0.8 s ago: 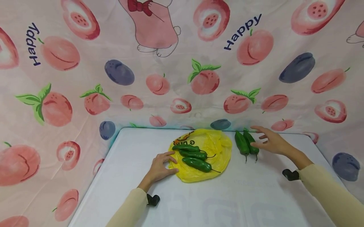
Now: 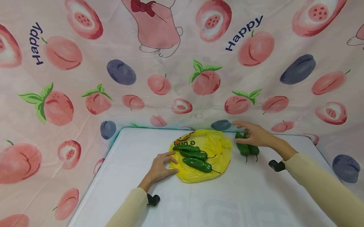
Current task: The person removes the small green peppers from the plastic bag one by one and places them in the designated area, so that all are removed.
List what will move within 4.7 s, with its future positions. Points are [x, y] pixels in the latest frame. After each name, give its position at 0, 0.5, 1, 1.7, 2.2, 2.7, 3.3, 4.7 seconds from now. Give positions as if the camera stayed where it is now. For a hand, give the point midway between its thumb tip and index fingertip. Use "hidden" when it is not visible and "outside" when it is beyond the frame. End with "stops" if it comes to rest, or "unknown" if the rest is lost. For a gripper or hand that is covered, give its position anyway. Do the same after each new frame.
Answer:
right hand: [234, 133] [221, 133] [209, 135] [195, 139] [190, 142] [186, 144] stops

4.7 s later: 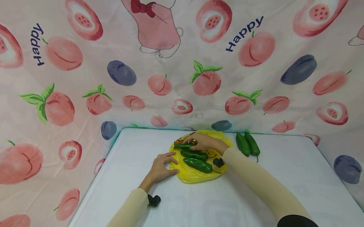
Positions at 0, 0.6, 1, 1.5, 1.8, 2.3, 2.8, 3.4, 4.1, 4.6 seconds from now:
small green pepper: [187, 146] [189, 142] [192, 139] [197, 133] [202, 133] [213, 133] [224, 133] [238, 135] [255, 138] [264, 141]
right hand: [187, 146] [189, 142] [192, 138] [198, 131] [203, 131] [213, 130] [225, 131] [239, 133] [255, 136] [265, 138]

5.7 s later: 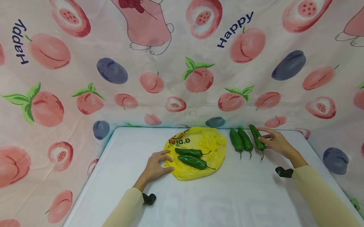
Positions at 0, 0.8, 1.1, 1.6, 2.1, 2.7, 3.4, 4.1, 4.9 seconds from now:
right hand: [257, 133] [253, 135] [253, 135] [253, 135] [253, 134] [253, 135] [256, 137] [258, 135] [247, 133]

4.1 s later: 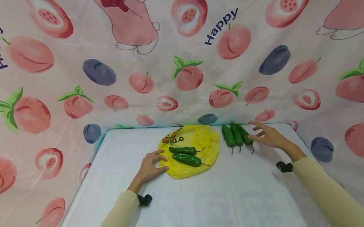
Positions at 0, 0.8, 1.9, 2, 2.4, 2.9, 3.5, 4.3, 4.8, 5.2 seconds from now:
right hand: [249, 130] [238, 129] [210, 129] [207, 129] [197, 131] [188, 137] [182, 146] [183, 150] stops

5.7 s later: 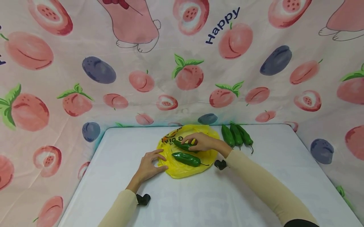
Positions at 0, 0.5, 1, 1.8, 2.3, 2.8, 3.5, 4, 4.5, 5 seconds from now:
small green pepper: [185, 146] [192, 145] [200, 145] [215, 147] [224, 152] [231, 158] [235, 164] stops
right hand: [186, 147] [192, 145] [199, 145] [215, 148] [224, 152] [232, 158] [235, 163] [234, 164] [233, 163] [234, 161]

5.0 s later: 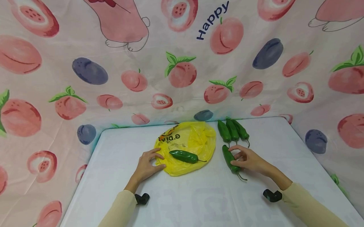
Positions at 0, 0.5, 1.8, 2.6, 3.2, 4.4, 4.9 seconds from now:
right hand: [230, 156] [231, 157] [235, 156] [232, 148] [228, 146] [205, 143] [195, 145]

